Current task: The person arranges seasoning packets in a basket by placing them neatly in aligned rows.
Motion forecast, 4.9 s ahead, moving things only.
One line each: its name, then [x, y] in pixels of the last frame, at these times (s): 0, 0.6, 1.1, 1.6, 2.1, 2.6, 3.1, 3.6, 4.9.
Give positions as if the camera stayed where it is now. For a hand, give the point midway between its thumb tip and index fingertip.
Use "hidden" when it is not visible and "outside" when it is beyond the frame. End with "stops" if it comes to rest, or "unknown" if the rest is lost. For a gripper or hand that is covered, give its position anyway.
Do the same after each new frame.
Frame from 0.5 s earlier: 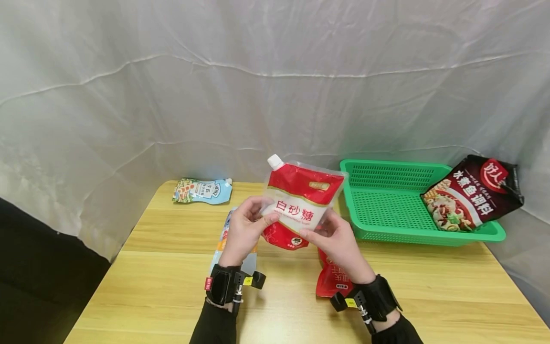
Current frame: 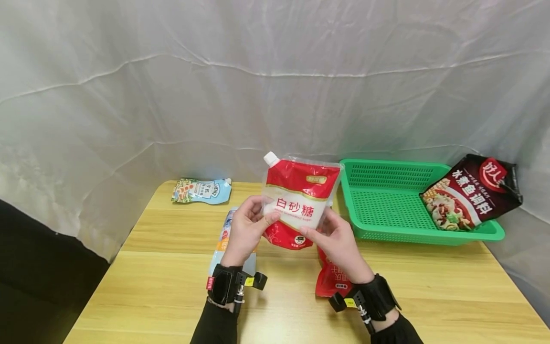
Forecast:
red and white spouted sugar pouch: [297, 203] [298, 206] [292, 216] [297, 225] [301, 239] [305, 228] [345, 194] [405, 163] [441, 192]
left hand: [278, 207] [282, 209] [287, 213] [290, 219] [296, 230] [294, 218] [291, 192] [331, 196] [353, 205]
right hand: [307, 216] [312, 221] [307, 227] [312, 229] [321, 232] [328, 218] [376, 184] [438, 156] [467, 185]

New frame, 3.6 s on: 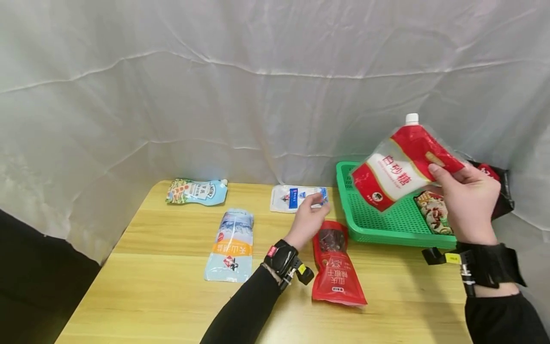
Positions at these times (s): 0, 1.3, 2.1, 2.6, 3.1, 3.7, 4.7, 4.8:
red and white spouted sugar pouch: [402, 167] [436, 196] [432, 195] [437, 197] stops
left hand: [328, 199] [350, 208] [350, 208] [349, 209] [349, 212] [331, 211] [327, 242] [329, 244]
right hand: [435, 161] [460, 189] [467, 180] [403, 193] [366, 225] [363, 228] stops

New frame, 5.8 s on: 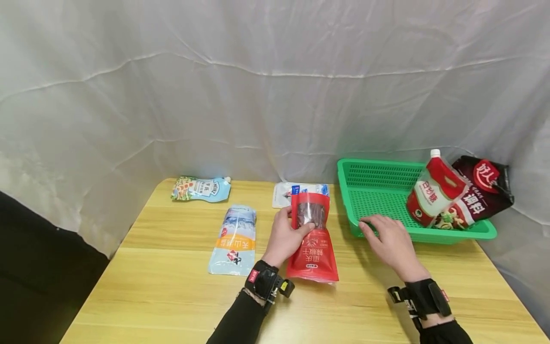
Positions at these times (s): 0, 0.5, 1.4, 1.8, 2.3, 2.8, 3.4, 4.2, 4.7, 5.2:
red dried chili packet: [312, 239] [291, 224] [287, 222] [290, 221] [292, 221] [297, 222] [297, 229] [290, 214] [291, 211] [296, 219]
left hand: [305, 216] [284, 203] [279, 201] [282, 201] [284, 202] [283, 202] [281, 202] [263, 191] [262, 191] [267, 197]
right hand: [361, 222] [359, 208] [314, 203] [304, 209] [306, 211] [308, 213] [305, 222] [312, 215] [316, 215] [322, 218]

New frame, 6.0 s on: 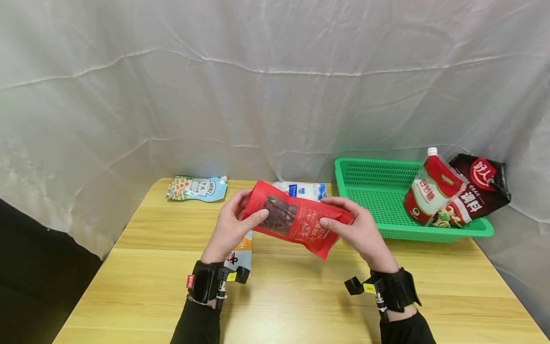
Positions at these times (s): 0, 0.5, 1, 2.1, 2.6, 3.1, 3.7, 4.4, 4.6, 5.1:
red dried chili packet: [295, 219] [296, 204] [296, 205] [302, 218] [305, 209] [306, 204] [308, 206] [299, 221] stops
left hand: [265, 202] [260, 196] [261, 198] [275, 216] [275, 211] [274, 208] [277, 210] [284, 217] stops
right hand: [323, 211] [325, 205] [323, 208] [328, 212] [337, 197] [334, 197] [332, 198] [318, 210] stops

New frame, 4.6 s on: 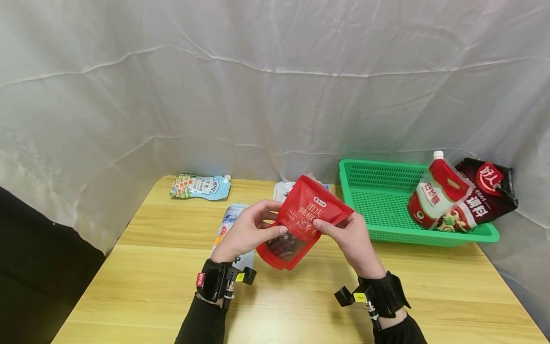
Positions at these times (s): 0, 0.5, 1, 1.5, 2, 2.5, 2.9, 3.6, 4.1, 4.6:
red dried chili packet: [300, 225] [300, 221] [302, 219] [303, 220] [297, 230] [298, 232] [300, 239] [314, 225] [380, 178] [421, 168]
left hand: [288, 218] [287, 217] [287, 217] [288, 214] [289, 213] [291, 216] [297, 225] [291, 209] [296, 196] [340, 201]
right hand: [319, 213] [319, 210] [316, 210] [315, 212] [308, 221] [311, 218] [314, 226] [332, 211] [403, 172] [445, 155]

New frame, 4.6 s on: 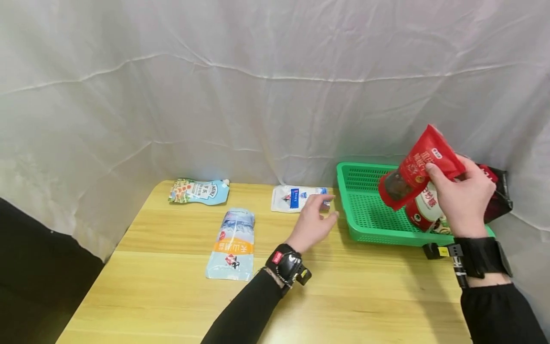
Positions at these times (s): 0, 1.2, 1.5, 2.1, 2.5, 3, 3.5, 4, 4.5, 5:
red dried chili packet: [418, 171] [413, 191] stops
light blue salt packet with orange band: [233, 244] [233, 244] [233, 244] [233, 244] [233, 244] [233, 244] [233, 244] [233, 244] [243, 234] [246, 233]
left hand: [338, 204] [362, 227] [362, 227] [360, 225] [352, 223] [331, 222] [265, 206] [230, 219] [233, 225] [235, 220]
right hand: [440, 159] [430, 176] [432, 174] [417, 182] [373, 214] [357, 225] [354, 222] [352, 219] stops

